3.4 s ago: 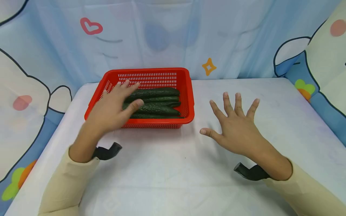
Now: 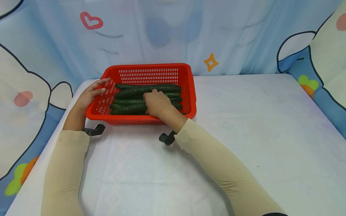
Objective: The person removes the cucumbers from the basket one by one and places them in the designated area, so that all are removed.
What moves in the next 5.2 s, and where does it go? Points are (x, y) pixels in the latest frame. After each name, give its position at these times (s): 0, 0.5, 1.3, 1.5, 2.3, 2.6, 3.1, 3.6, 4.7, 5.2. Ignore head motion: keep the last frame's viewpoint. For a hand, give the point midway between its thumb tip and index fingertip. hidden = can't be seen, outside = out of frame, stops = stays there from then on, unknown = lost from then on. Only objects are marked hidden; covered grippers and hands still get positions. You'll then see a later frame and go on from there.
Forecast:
dark green cucumber: (146, 108) (146, 106) (142, 99) (148, 97) (211, 72) (221, 70) (224, 68) (228, 79) (225, 88) (225, 88)
right hand: (155, 107) (154, 105) (149, 98) (156, 97) (218, 73) (231, 70) (236, 68) (237, 77) (233, 89) (233, 89)

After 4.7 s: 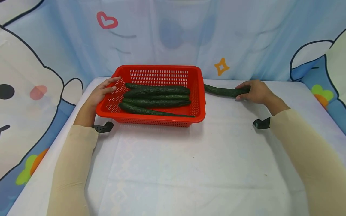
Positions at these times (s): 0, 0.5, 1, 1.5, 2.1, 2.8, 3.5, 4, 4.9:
right hand: (243, 94) (243, 94) (238, 83) (181, 102) (165, 110) (165, 113) (167, 116) (166, 112) (167, 109)

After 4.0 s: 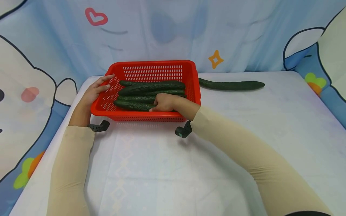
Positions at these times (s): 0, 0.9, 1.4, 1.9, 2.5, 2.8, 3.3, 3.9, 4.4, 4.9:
dark green cucumber: (150, 107) (151, 105) (150, 100) (148, 97) (153, 94) (167, 94) (202, 91) (231, 82) (252, 78) (239, 91)
right hand: (162, 108) (162, 105) (160, 100) (158, 98) (165, 94) (179, 93) (215, 91) (242, 82) (260, 79) (244, 90)

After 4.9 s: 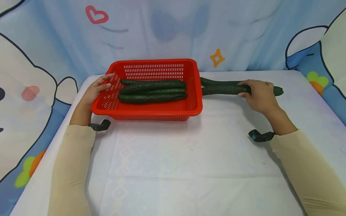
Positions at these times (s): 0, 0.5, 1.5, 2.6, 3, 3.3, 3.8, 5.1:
right hand: (246, 89) (244, 90) (243, 92) (243, 89) (223, 94) (195, 100) (168, 106) (172, 112)

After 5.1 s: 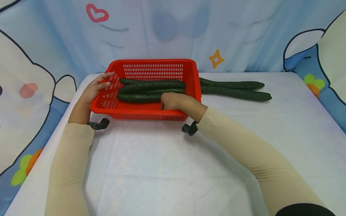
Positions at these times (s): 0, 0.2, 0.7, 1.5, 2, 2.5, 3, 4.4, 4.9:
dark green cucumber: hidden hidden hidden (154, 107) (152, 105) (152, 105) (150, 103) (142, 91) (140, 87)
right hand: (171, 112) (171, 111) (171, 111) (168, 107) (166, 104) (164, 104) (163, 102) (165, 93) (166, 89)

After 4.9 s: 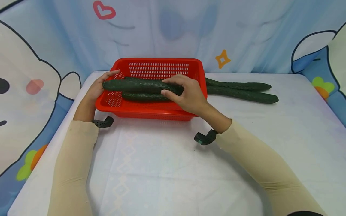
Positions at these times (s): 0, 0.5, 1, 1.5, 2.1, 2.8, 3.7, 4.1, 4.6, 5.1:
dark green cucumber: (146, 86) (167, 88) (210, 89) (231, 84) (247, 84) (236, 95) (233, 99) stops
right hand: (172, 88) (196, 91) (236, 94) (255, 89) (270, 89) (256, 99) (254, 101) stops

